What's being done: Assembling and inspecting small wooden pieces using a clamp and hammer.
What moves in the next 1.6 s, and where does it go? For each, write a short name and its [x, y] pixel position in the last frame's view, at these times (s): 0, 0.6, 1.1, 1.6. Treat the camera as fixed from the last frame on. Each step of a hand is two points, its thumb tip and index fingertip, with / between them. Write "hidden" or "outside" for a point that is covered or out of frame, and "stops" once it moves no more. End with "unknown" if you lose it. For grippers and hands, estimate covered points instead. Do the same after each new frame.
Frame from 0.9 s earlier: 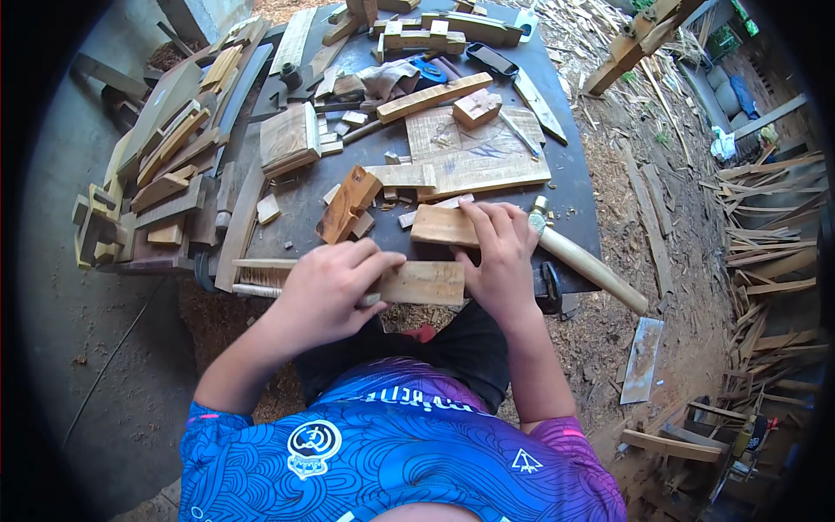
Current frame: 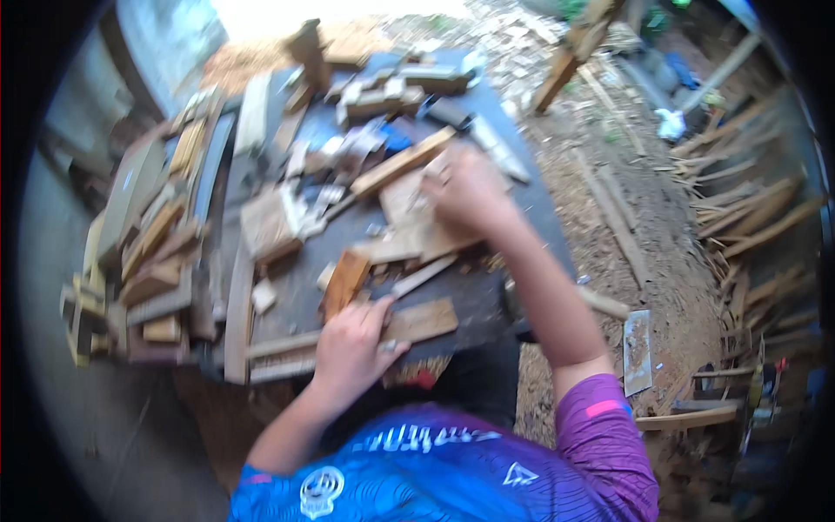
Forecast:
left hand: [405, 350]/[394, 301] [396, 345]/[383, 301] [362, 395]/[372, 375] unknown
right hand: [430, 185]/[449, 160] [417, 191]/[426, 156] unknown

